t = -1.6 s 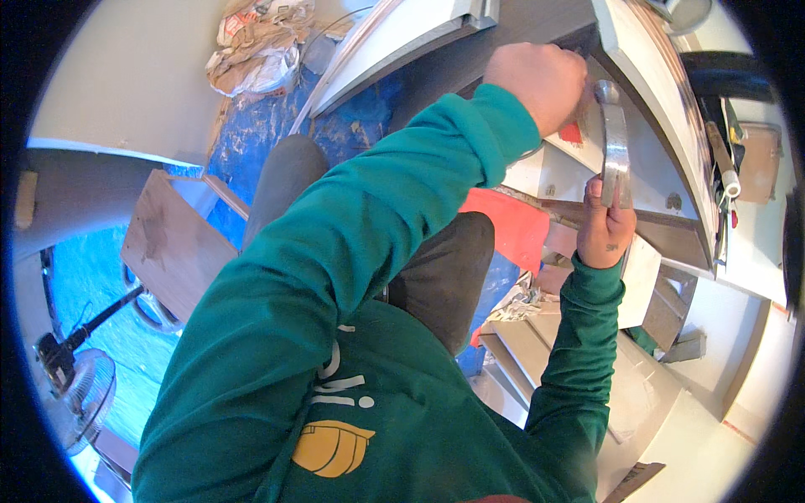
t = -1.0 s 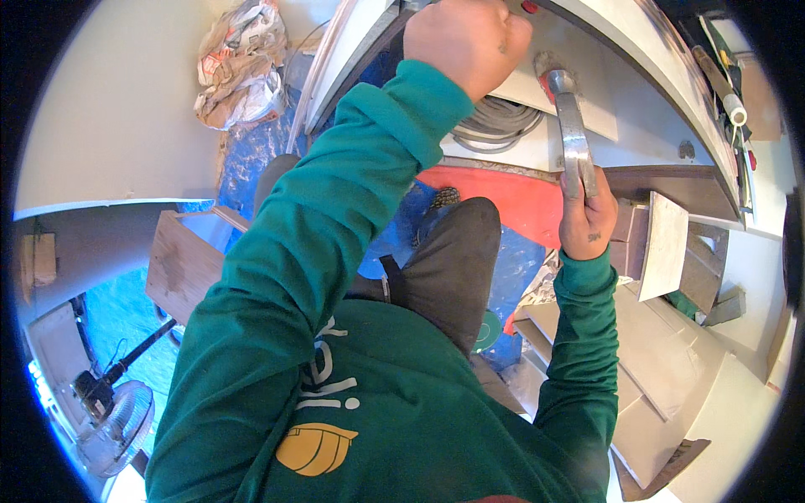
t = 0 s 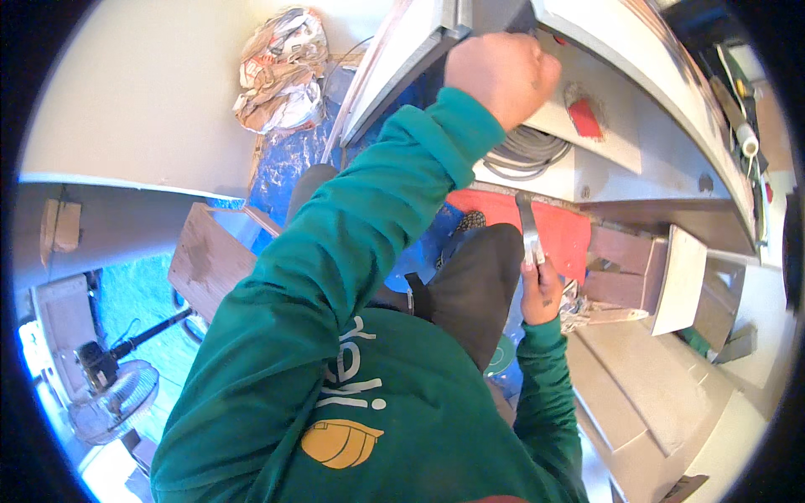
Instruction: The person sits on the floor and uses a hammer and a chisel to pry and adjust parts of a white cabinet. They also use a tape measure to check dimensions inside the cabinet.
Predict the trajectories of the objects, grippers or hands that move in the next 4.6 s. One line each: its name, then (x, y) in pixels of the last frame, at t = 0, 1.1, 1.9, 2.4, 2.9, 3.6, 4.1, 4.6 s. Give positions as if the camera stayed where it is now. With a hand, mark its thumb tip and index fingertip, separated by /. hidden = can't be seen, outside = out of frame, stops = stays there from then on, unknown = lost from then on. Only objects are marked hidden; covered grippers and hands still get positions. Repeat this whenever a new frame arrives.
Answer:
claw hammer with teal grip: (532, 241) (513, 263) (492, 238) (493, 237) (499, 241) (525, 277) stops
left hand: (552, 60)/(523, 68) (538, 107)/(516, 123) (470, 213)/(463, 215) (472, 223)/(461, 226) (474, 206)/(457, 214) (545, 59)/(512, 64) (548, 58)/(522, 64) (551, 58)/(530, 65)
right hand: (527, 262)/(526, 267) (504, 279)/(510, 292) (484, 225)/(473, 230) (478, 229)/(479, 233) (490, 234)/(477, 241) (530, 266)/(516, 271) stops

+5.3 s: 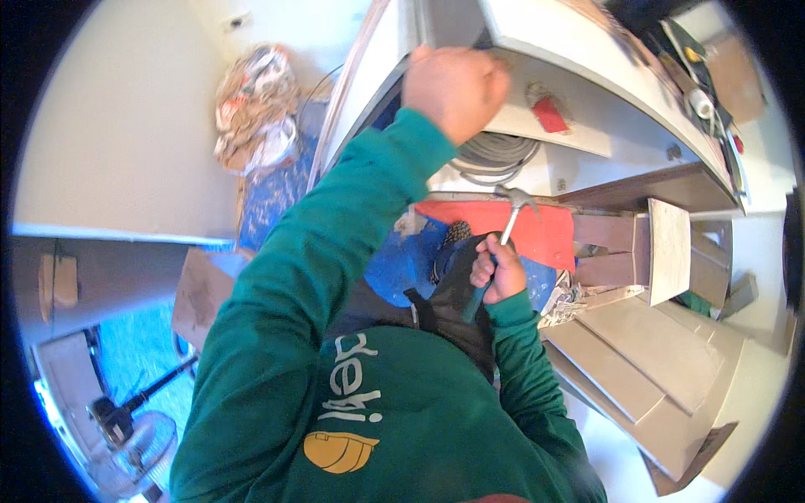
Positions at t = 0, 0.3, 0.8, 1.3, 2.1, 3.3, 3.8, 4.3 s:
claw hammer with teal grip: (501, 245) (516, 266) (513, 273) (513, 272) (534, 274) (613, 49) stops
flat metal cutter blade: hidden (515, 153) (531, 166) (552, 131) (555, 123) (364, 234) stops
left hand: (505, 75)/(478, 85) (515, 171)/(490, 171) (530, 188)/(515, 181) (553, 158)/(550, 148) (560, 157)/(527, 153) (369, 239)/(365, 249) stops
right hand: (496, 238)/(486, 249) (508, 255)/(499, 264) (508, 259)/(500, 266) (508, 257)/(500, 264) (528, 261)/(519, 266) (610, 63)/(608, 48) (607, 63)/(594, 41) (708, 35)/(702, 31)

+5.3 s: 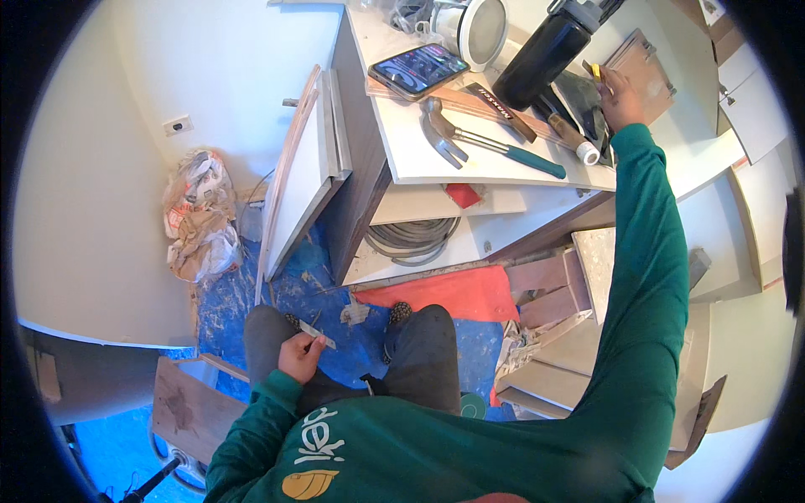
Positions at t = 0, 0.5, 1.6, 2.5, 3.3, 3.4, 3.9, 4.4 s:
flat metal cutter blade: (316, 334) (336, 324) hidden hidden hidden hidden hidden hidden
yellow utility knife: (599, 75) (540, 238) (471, 352) (454, 358) (443, 350) (443, 351) (447, 362) (442, 362)
left hand: (324, 340)/(319, 349) (341, 342)/(326, 347) (396, 390)/(391, 382) (388, 386)/(382, 378) (380, 384)/(374, 377) (379, 391)/(374, 385) (382, 394)/(378, 385) (381, 401)/(377, 392)
right hand: (604, 85)/(602, 70) (548, 255)/(539, 223) (488, 370)/(464, 341) (470, 377)/(444, 352) (457, 374)/(435, 346) (457, 375)/(436, 347) (457, 384)/(433, 356) (453, 383)/(430, 358)

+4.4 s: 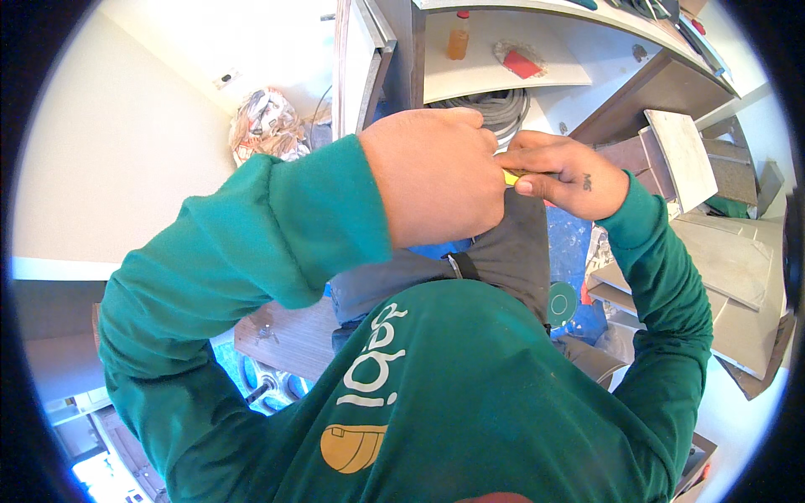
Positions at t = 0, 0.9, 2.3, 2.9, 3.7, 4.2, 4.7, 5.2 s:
yellow utility knife: (511, 179) (474, 186) (476, 211) (474, 211) (447, 204) (445, 206) (445, 204) (471, 177)
left hand: (442, 208)/(437, 198) (406, 141)/(415, 113) (476, 229)/(489, 193) (471, 226)/(481, 194) (435, 219)/(442, 184) (438, 215)/(441, 195) (440, 215)/(441, 193) (437, 201)/(437, 187)
right hand: (523, 191)/(495, 165) (481, 204)/(460, 179) (481, 225)/(464, 202) (476, 226)/(459, 204) (468, 219)/(464, 205) (465, 222)/(473, 215) (464, 219)/(469, 211) (491, 184)/(485, 172)

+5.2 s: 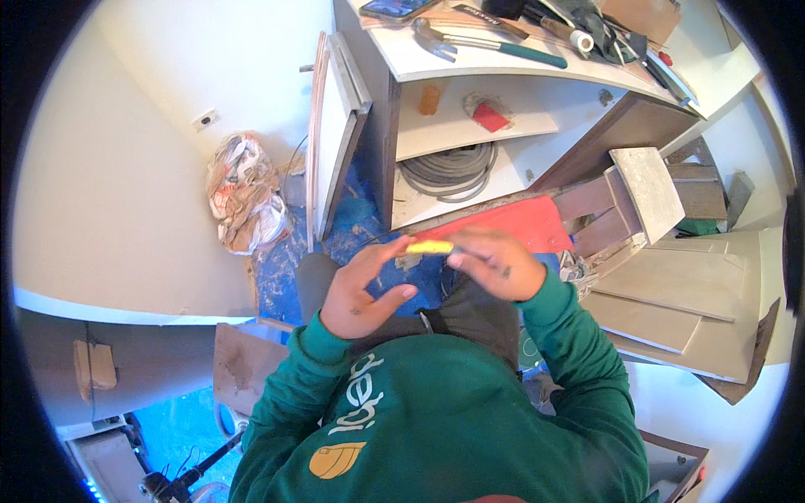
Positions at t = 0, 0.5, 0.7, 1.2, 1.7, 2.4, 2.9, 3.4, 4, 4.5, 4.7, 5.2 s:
claw hammer with teal grip: (493, 45) (493, 45) (493, 45) (493, 45) (493, 45) (493, 45) (493, 45) (493, 56) (549, 290) (463, 334) (466, 328) (466, 326)
yellow utility knife: (440, 248) (586, 63) (572, 57) (553, 48) (553, 48) (553, 48) (553, 48) hidden hidden hidden hidden hidden
wooden-handled chisel with white cap: (557, 29) (557, 29) (557, 29) (553, 27) (563, 23) (651, 229) (395, 232) (397, 206) (409, 267) (449, 226) (459, 213) (465, 186)
left hand: (408, 274)/(408, 260) (342, 285)/(330, 263) (344, 285)/(331, 262) (346, 284)/(335, 265) (343, 284)/(336, 268) (469, 299)/(463, 270) (426, 245)/(433, 227) (422, 227)/(426, 217) (412, 278)/(419, 271) (446, 226)/(466, 223) (452, 220)/(473, 216) (471, 187)/(480, 183)
right hand: (459, 256)/(454, 243) (596, 77)/(595, 70) (581, 67)/(581, 57) (564, 21)/(578, 39) (588, 22)/(588, 24) (695, 237)/(684, 221) (527, 102)/(517, 87) (512, 55)/(503, 45) (555, 286)/(541, 290) (475, 322)/(464, 327) (475, 317)/(464, 321) (476, 315)/(464, 320)

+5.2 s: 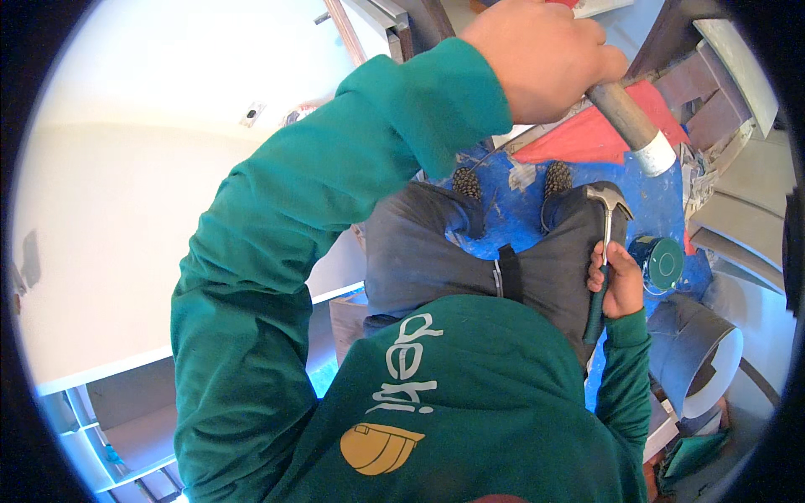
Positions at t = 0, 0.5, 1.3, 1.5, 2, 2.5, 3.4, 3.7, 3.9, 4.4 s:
wooden-handled chisel with white cap: (581, 69) (597, 51) (596, 17) (598, 15) (598, 18) (596, 23) (594, 24) (591, 24) (598, 21) (599, 20)
left hand: (583, 73)/(592, 65) (590, 45)/(598, 49) (609, 44)/(625, 45) (613, 43)/(629, 45) (613, 44)/(632, 46) (606, 48)/(632, 44) (605, 45)/(622, 44) (604, 48)/(620, 45) (607, 45)/(627, 43) (607, 44)/(629, 41)

